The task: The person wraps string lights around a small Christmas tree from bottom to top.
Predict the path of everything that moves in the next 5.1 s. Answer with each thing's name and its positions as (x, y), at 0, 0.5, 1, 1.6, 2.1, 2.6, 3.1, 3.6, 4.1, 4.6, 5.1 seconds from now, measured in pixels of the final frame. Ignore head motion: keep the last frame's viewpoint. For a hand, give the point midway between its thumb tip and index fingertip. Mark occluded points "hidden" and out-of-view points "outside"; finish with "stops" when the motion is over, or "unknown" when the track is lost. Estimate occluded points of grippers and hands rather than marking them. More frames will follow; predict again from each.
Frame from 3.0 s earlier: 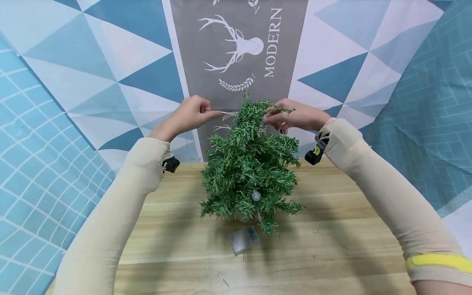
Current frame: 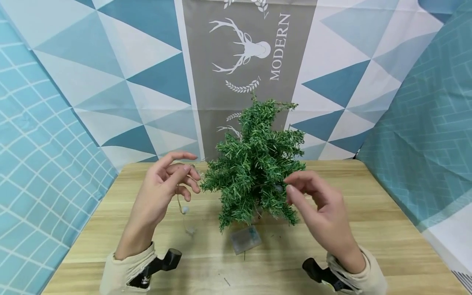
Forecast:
string lights with battery box: (188, 182) (194, 199) (216, 219) (231, 211) (244, 215) (257, 216) (270, 212) (290, 189) (304, 175) (318, 164) (314, 162)
left hand: (189, 163) (200, 171) (226, 191) (234, 202) (231, 217) (245, 206) (246, 198) (247, 197) (247, 190) (248, 188) (244, 190)
right hand: (285, 187) (255, 213) (225, 230) (228, 239) (258, 219) (264, 226) (284, 228) (335, 181) (358, 154) (356, 128) (346, 137)

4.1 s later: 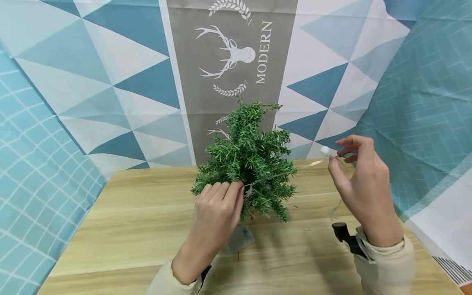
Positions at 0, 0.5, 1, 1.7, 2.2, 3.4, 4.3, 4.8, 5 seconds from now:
string lights with battery box: (291, 171) (304, 160) (301, 159) (281, 126) (273, 123) (231, 128) (214, 132) (197, 145) (196, 154)
left hand: (238, 189) (238, 187) (235, 189) (230, 186) (187, 168) (225, 130) (197, 133) (183, 143) (186, 155)
right hand: (339, 149) (337, 126) (329, 135) (290, 110) (263, 109) (251, 121) (266, 130) (276, 127) (291, 124)

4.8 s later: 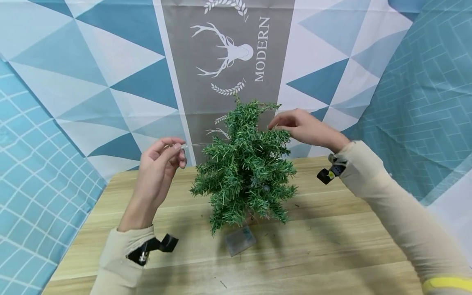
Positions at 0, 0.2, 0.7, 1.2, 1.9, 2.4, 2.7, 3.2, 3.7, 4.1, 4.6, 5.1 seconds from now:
string lights with battery box: (192, 146) (190, 156) (214, 183) (247, 193) (252, 198) (265, 178) (265, 162) (256, 124) (258, 115) (252, 114) (241, 118) (227, 117)
small green Christmas tree: (244, 167) (244, 167) (244, 167) (244, 167) (232, 166) (226, 168) (226, 169) (227, 169) (231, 170) stops
left hand: (177, 144) (179, 156) (218, 183) (244, 196) (248, 197) (243, 192) (241, 192) (241, 191) (231, 188) (185, 138) (228, 121) (216, 115)
right hand: (274, 126) (288, 123) (259, 182) (244, 193) (253, 202) (266, 183) (266, 162) (259, 118) (261, 107) (251, 105) (239, 110) (236, 113)

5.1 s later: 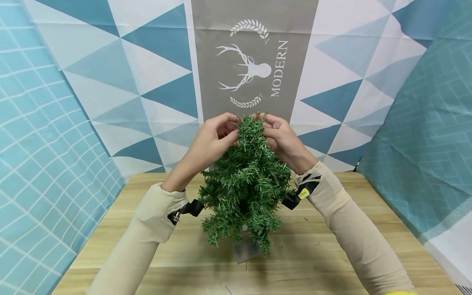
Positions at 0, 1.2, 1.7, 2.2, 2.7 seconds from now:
string lights with battery box: (246, 129) (234, 136) (236, 132) (238, 126) (241, 132)
left hand: (237, 128) (230, 124) (232, 119) (236, 113) (235, 120)
right hand: (254, 126) (256, 138) (247, 135) stops

